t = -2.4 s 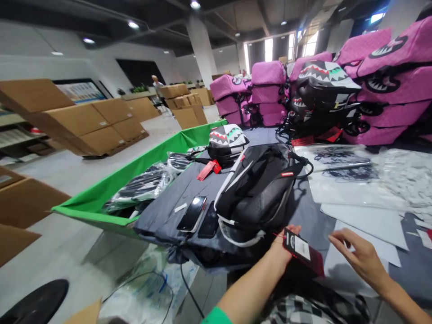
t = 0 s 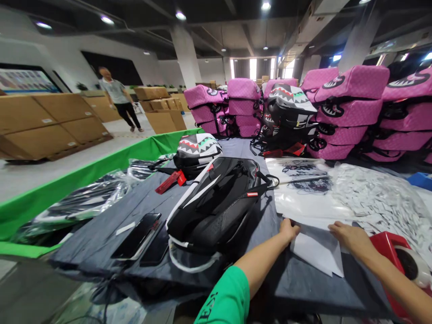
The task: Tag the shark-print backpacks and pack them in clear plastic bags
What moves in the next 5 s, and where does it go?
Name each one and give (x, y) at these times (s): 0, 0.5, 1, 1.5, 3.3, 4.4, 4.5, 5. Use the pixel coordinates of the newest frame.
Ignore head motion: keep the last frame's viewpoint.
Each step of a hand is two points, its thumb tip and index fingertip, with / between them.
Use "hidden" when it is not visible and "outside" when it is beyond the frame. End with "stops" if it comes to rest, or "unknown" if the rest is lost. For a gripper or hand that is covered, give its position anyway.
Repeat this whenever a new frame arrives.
black and red hang tag: hidden (236, 283) (236, 283) (236, 283) (241, 282) (238, 296) stops
translucent white wrapping sheet: (317, 245) (303, 249) (316, 230) (313, 297) (216, 291) (210, 280) (209, 277) (195, 286)
left hand: (300, 229)/(298, 226) (288, 268)/(292, 264) (312, 283)/(307, 256) outside/(304, 247) (242, 289)/(242, 278) (222, 259)/(218, 264) (223, 253)/(219, 257) (218, 264)/(215, 264)
right hand: (335, 231)/(332, 234) (305, 247)/(312, 254) (330, 219)/(333, 225) (323, 285)/(325, 282) (227, 256)/(238, 260) (230, 255)/(236, 251) (227, 256)/(235, 248) (220, 274)/(219, 270)

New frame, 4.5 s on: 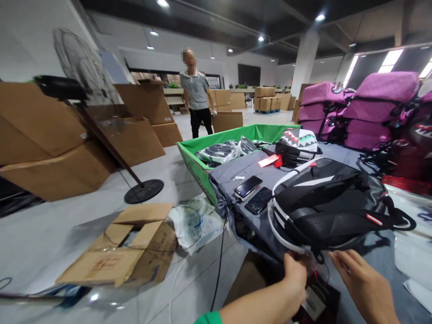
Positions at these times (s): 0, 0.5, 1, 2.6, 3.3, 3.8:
translucent white wrapping sheet: (315, 265) (306, 262) (310, 265) (321, 272) (336, 306) (340, 304)
left hand: (310, 254)/(301, 252) (306, 258)/(300, 255) (312, 256)/(301, 253) (320, 265)/(315, 262) (316, 261)/(311, 269) (319, 263)/(310, 264)
right hand: (333, 262)/(331, 260) (316, 272)/(309, 265) (317, 274)/(317, 262) (333, 268)/(330, 267) unknown

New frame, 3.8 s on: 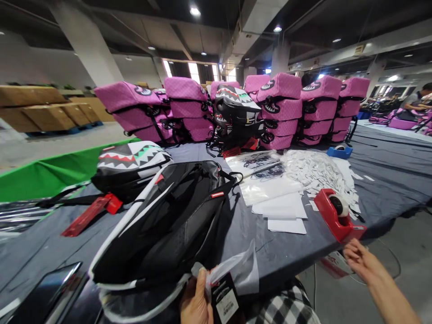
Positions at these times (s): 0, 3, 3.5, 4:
black backpack with white trim: (165, 225) (165, 225) (214, 203) (196, 212)

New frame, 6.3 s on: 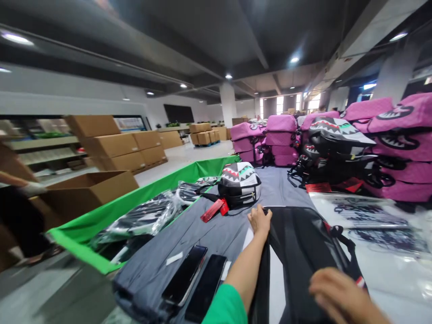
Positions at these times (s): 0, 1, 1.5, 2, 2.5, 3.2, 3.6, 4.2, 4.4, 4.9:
black backpack with white trim: (304, 265) (307, 266) (305, 277) (304, 282) (306, 289) (304, 295) (300, 281) (306, 279) (314, 303) (294, 284)
left hand: (268, 210)/(263, 208) (328, 229)/(327, 229) unknown
right hand: (319, 290)/(315, 283) (351, 238)/(352, 240) (313, 219)/(314, 213) (298, 221)/(299, 209) (298, 226)/(298, 213) (299, 239)/(295, 232) (297, 226)/(291, 221) (306, 222)/(302, 214) (308, 234)/(300, 224) (290, 282)/(290, 279)

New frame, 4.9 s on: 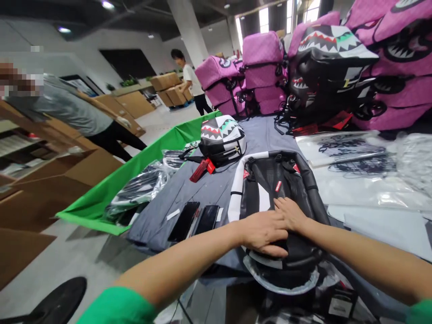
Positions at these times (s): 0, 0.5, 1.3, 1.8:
black backpack with white trim: (278, 214) (284, 208) (284, 222) (279, 215)
left hand: (288, 246)/(283, 236) (282, 232)/(281, 226) (284, 253)/(283, 227) (269, 191)/(262, 177)

